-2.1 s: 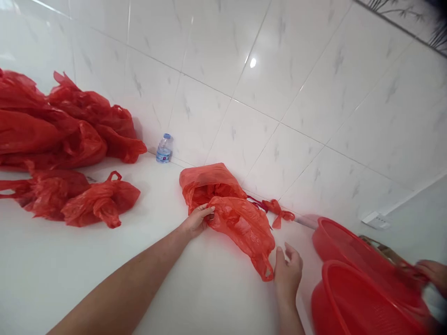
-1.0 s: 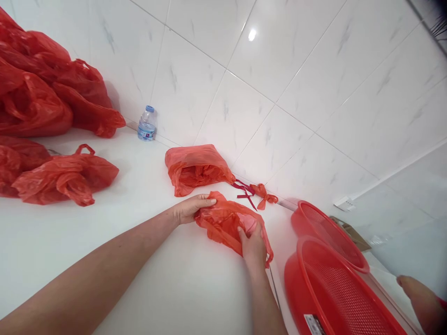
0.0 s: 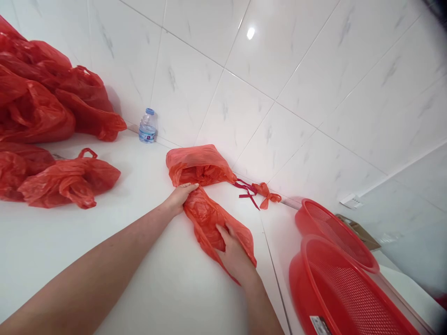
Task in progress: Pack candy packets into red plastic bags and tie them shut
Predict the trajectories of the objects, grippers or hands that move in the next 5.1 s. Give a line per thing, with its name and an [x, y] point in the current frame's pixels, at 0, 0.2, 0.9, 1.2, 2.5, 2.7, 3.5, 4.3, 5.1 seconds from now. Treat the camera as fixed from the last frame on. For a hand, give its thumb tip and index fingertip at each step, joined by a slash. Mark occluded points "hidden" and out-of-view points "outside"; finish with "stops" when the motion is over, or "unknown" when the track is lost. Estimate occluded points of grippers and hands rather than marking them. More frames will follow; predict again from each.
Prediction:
red plastic bag: [215, 228] [212, 228] [220, 231] [220, 231] [212, 234] [212, 230] [205, 220] [203, 221] [206, 218]
red plastic colander: [335, 234] [335, 234] [335, 234] [335, 234] [335, 234] [335, 234] [335, 234] [335, 234] [326, 230]
left hand: [202, 185]/[198, 190] [199, 184]/[194, 189] [211, 241]/[221, 219] [214, 238]/[221, 222] [212, 234]/[213, 213] [212, 226]/[211, 214] [209, 232]/[211, 220] [209, 233]/[210, 219] [211, 230]/[212, 216]
right hand: [215, 245]/[217, 225] [218, 237]/[215, 225] [238, 233]/[235, 223] [237, 228]/[239, 222] [235, 230]/[231, 220] [231, 234]/[228, 232] [281, 292]/[273, 273] outside/[363, 324] unknown

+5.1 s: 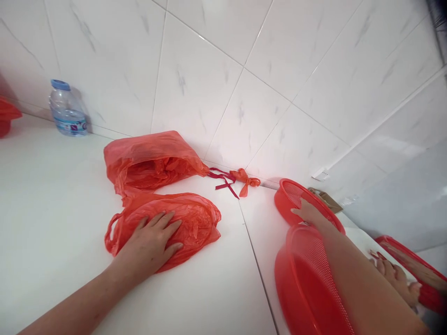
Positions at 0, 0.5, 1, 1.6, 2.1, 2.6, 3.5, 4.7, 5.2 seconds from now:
red plastic bag: [171, 228] [171, 225] [172, 225] [152, 223] [135, 214] [140, 217] [172, 245] hidden hidden
red plastic colander: [305, 210] [298, 209] [254, 199] [239, 205] [239, 205] [242, 208] [295, 277] outside outside
red plastic colander: [311, 284] [311, 284] [311, 284] [311, 284] [347, 276] [325, 218] stops
left hand: [179, 242]/[181, 223] [179, 239]/[180, 221] [177, 240]/[179, 222] [164, 231]/[162, 216] [154, 224]/[151, 208] [156, 226]/[154, 209] [175, 247]/[181, 233] unknown

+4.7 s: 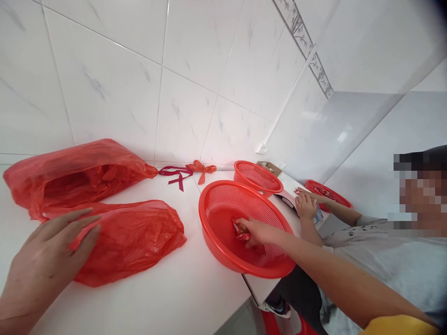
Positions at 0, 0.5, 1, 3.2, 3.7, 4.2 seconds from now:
red plastic bag: hidden hidden [123, 238] [131, 241] [117, 247] [126, 243]
bunch of candy packets: hidden hidden [229, 195] [122, 244] stops
small round red candy: [205, 198] [205, 198] [205, 198] hidden [141, 226] [87, 239]

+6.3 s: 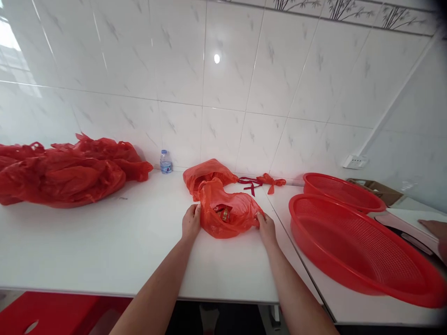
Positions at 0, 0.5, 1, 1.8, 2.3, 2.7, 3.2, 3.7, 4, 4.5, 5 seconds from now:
red plastic bag: [226, 212] [226, 213] [225, 207] [224, 194] [230, 199] [230, 201] [229, 203] [230, 205] stops
left hand: [199, 206]/[203, 209] [201, 209]/[203, 209] [203, 204]/[201, 200] [202, 196]/[203, 197] [210, 201]/[202, 190] [222, 201]/[220, 193] [214, 196]/[215, 198] [216, 196]/[216, 194] [215, 195]/[215, 193] [214, 194]/[214, 193] [214, 197]/[210, 193]

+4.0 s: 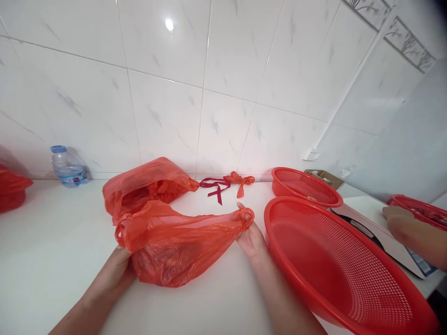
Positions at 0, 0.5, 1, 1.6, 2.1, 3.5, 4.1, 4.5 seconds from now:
red plastic bag: [175, 245] [173, 247] [174, 252] [174, 251] [174, 250] [195, 241] [191, 265] [190, 266]
left hand: [148, 233]/[153, 222] [147, 232]/[153, 222] [145, 237]/[146, 224] [144, 235]/[144, 224] [139, 232]/[142, 226] [173, 232]/[165, 209] [166, 248]/[171, 242] [165, 247]/[173, 237]
right hand: [245, 214]/[240, 205] [249, 216]/[248, 221] [247, 214]/[247, 222] [250, 208]/[246, 211] [251, 214]/[238, 207] [223, 228]/[215, 216] [224, 220]/[213, 224] [216, 243]/[207, 225]

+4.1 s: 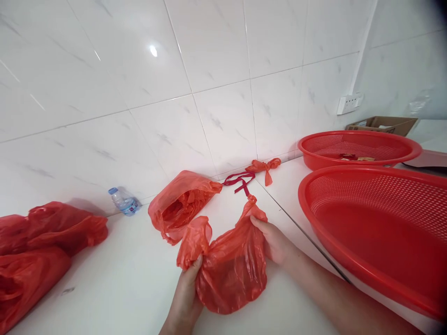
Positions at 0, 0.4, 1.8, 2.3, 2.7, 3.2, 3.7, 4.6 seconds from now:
red plastic bag: [230, 265] [228, 267] [236, 258] [238, 261] [238, 267] [243, 273] [238, 268] [244, 274]
left hand: [204, 253]/[208, 246] [202, 252]/[208, 242] [213, 229]/[220, 236] [215, 234]/[218, 245] [232, 244]/[230, 245] [234, 254]/[233, 239] [220, 243]/[224, 248] [232, 252]/[229, 257]
right hand: [251, 215]/[242, 221] [245, 242]/[234, 225] [247, 223]/[246, 226] [240, 228]/[231, 233] [227, 248]/[225, 245] [230, 237]/[230, 244] [242, 224]/[238, 243] [241, 244]/[237, 241]

